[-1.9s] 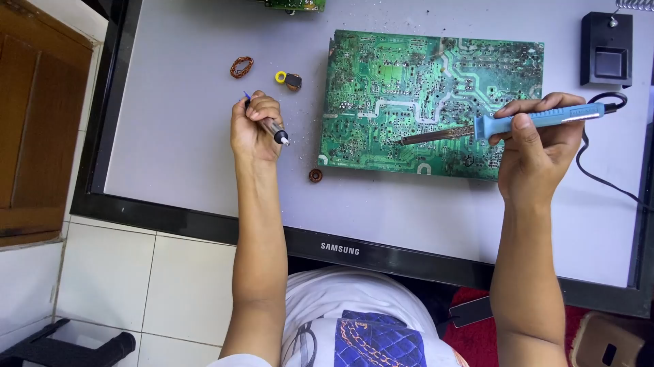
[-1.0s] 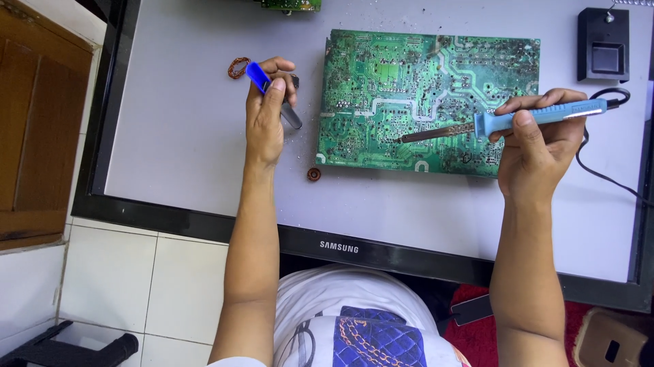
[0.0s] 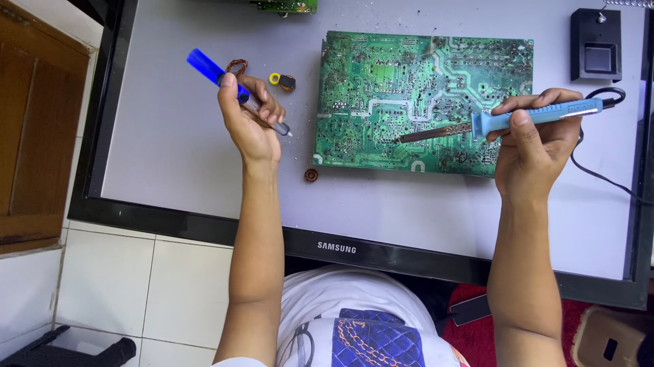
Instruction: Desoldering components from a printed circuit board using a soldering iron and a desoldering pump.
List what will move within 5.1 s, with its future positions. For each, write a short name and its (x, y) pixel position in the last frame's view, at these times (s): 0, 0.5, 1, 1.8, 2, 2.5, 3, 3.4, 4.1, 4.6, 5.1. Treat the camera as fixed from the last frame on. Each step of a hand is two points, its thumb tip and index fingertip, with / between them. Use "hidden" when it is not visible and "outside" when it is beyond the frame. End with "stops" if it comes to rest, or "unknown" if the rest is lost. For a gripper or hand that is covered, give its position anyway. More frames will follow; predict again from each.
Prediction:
light blue soldering iron: (494, 122) (484, 123) (479, 121) (459, 121) (489, 115) (488, 124) (479, 127) (479, 126) (476, 126) (475, 128) (473, 132)
blue and silver desoldering pump: (243, 95) (260, 104) (263, 108) (265, 107) (263, 106) (264, 106) (263, 107) (262, 107) (264, 107) (266, 109) (268, 111)
left hand: (229, 79)/(260, 100) (252, 94)/(279, 115) (255, 97)/(283, 113) (257, 96)/(284, 109) (256, 96)/(284, 111) (257, 97)/(284, 111) (257, 97)/(281, 110) (257, 97)/(282, 110) (261, 97)/(285, 112) (266, 98)/(287, 114) (271, 100)/(290, 116)
right hand: (516, 111)/(540, 104) (504, 109)/(529, 105) (496, 107)/(525, 104) (468, 122)/(489, 108) (506, 113)/(521, 102) (506, 120)/(520, 111) (496, 122)/(509, 113) (497, 121)/(510, 111) (492, 124)/(505, 112) (495, 129)/(504, 117) (496, 141)/(505, 126)

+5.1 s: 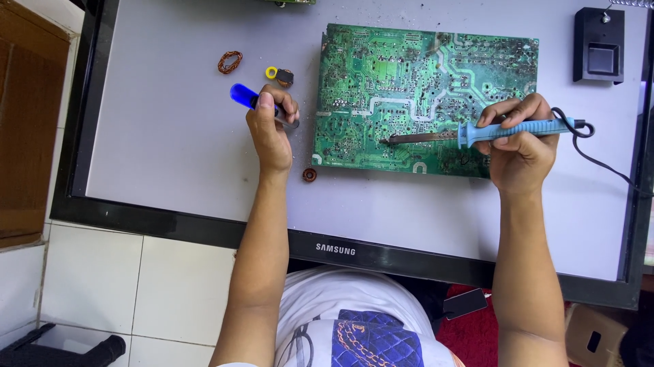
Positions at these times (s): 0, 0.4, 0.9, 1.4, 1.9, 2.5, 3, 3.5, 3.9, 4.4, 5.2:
light blue soldering iron: (477, 134) (478, 131) (477, 131) (476, 137) (483, 127) (474, 106) (476, 115) (477, 124) (477, 128) (477, 126) (475, 136)
left hand: (268, 97)/(288, 113) (268, 98)/(289, 112) (271, 98)/(290, 111) (271, 98)/(290, 113) (268, 97)/(288, 112) (269, 96)/(289, 112) (271, 97)/(291, 113) (271, 97)/(291, 113) (273, 98)/(292, 113) (270, 97)/(290, 113) (282, 93)/(296, 108)
right hand: (500, 144)/(510, 128) (503, 132)/(508, 123) (499, 126)/(507, 122) (508, 149)/(506, 139) (507, 112)/(515, 117) (495, 80)/(504, 90) (501, 96)/(508, 102) (493, 118)/(504, 112) (488, 124)/(503, 118) (488, 121)/(502, 114) (495, 144)/(500, 132)

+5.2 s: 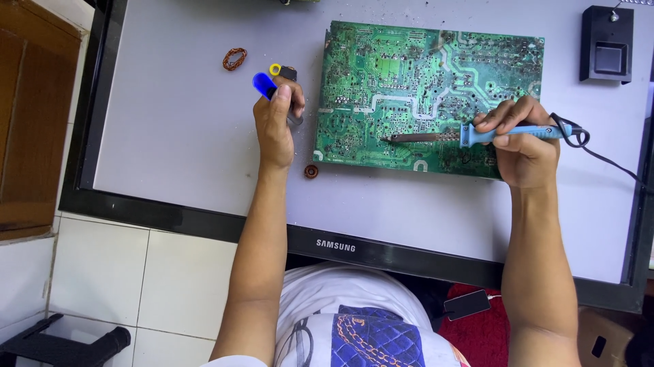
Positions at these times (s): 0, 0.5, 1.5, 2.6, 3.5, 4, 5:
light blue soldering iron: (479, 135) (477, 138) (480, 135) (525, 113) (479, 122) (481, 122) (465, 114)
blue and silver desoldering pump: (277, 99) (263, 96) (357, 105) (293, 94) (292, 97) (298, 100) (288, 105)
left hand: (286, 89)/(300, 104) (270, 85)/(281, 102) (371, 98)/(376, 122) (289, 100)/(321, 91) (295, 91)/(307, 108) (304, 92)/(319, 109) (295, 96)/(309, 116)
right hand: (499, 143)/(504, 131) (498, 156)/(497, 139) (500, 142)/(503, 133) (545, 118)/(555, 114) (506, 107)/(507, 104) (510, 108)/(517, 104) (479, 105)/(500, 90)

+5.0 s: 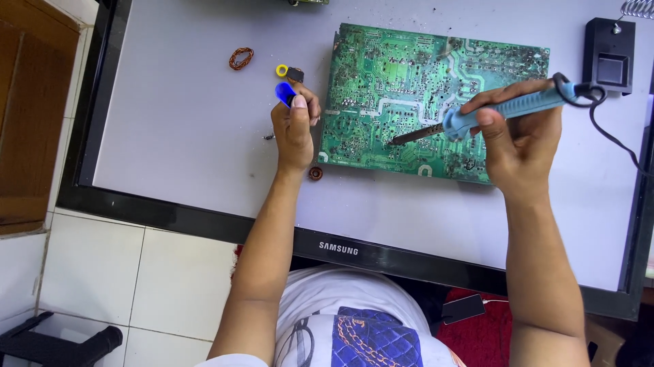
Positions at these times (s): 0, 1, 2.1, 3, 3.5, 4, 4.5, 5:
light blue soldering iron: (470, 119) (504, 127) (536, 130) (484, 124) (484, 127) (483, 129) (483, 134) (510, 126)
blue and silver desoldering pump: (294, 105) (262, 90) (382, 111) (295, 102) (299, 98) (295, 97) (288, 95) (349, 110)
left hand: (301, 96)/(315, 116) (258, 81)/(280, 86) (408, 114)/(410, 112) (294, 90)/(313, 117) (306, 91)/(318, 104) (304, 92)/(313, 108) (299, 86)/(315, 92) (361, 105)/(374, 115)
right hand: (484, 111)/(505, 96) (547, 114)/(553, 114) (590, 118)/(583, 118) (517, 113)/(519, 111) (504, 117)/(521, 114) (504, 117)/(523, 117) (502, 132)/(520, 126) (538, 123)/(556, 120)

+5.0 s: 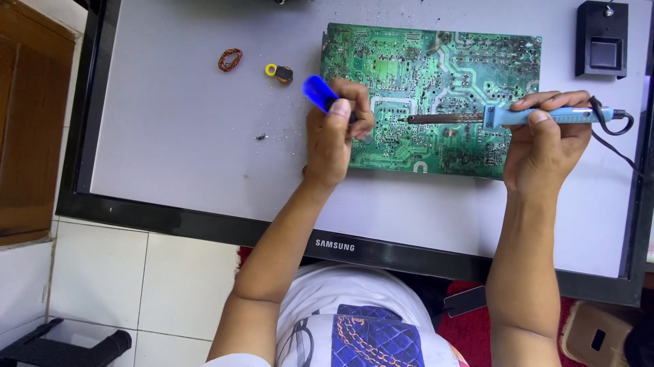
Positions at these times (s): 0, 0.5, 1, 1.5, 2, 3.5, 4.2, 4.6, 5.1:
light blue soldering iron: (503, 116) (508, 117) (536, 114) (496, 120) (482, 125) (488, 130) (514, 126) (518, 124) (497, 119)
blue and silver desoldering pump: (336, 107) (377, 104) (337, 98) (286, 101) (304, 100) (342, 107) (384, 116) (360, 113) (275, 100)
left hand: (347, 102)/(362, 111) (391, 110)/(401, 118) (360, 90)/(367, 83) (278, 96)/(306, 110) (312, 93)/(324, 97) (355, 101)/(369, 113) (425, 139)/(401, 110) (394, 118)/(393, 107) (277, 96)/(298, 102)
right hand: (531, 112)/(549, 108) (537, 111)/(555, 108) (567, 108)/(585, 105) (522, 111)/(534, 107) (508, 117)/(518, 110) (515, 116)/(528, 114) (548, 109)/(561, 110) (554, 104)/(566, 106) (533, 102)/(539, 101)

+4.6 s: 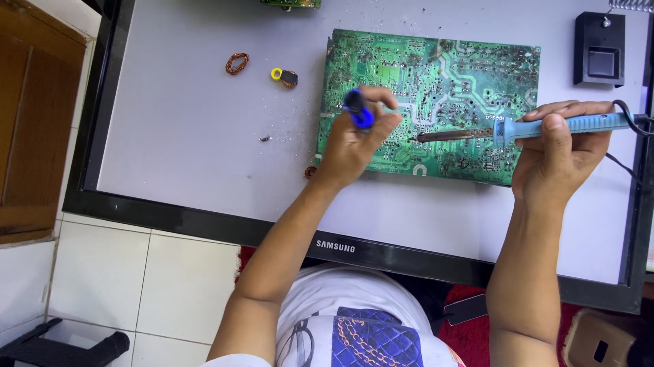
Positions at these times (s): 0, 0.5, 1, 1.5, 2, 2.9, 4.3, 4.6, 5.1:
light blue soldering iron: (517, 129) (496, 124) (486, 120) (498, 124) (483, 126) (563, 99) (497, 124) (489, 125) (484, 128)
blue and silver desoldering pump: (363, 115) (280, 102) (282, 98) (298, 103) (291, 99) (304, 90) (278, 104) (285, 104) (285, 100)
left hand: (397, 121)/(396, 110) (283, 97)/(303, 104) (273, 87)/(301, 113) (310, 94)/(323, 102) (300, 92)/(317, 96) (321, 79)/(320, 108) (261, 98)/(301, 102) (279, 88)/(310, 113) (293, 94)/(306, 96)
right hand: (552, 111)/(563, 113) (531, 109)/(538, 108) (515, 107)/(522, 107) (530, 109)/(536, 111) (512, 110)/(522, 111) (597, 98)/(593, 98) (527, 117)/(529, 116) (518, 117)/(517, 117) (503, 125)/(510, 119)

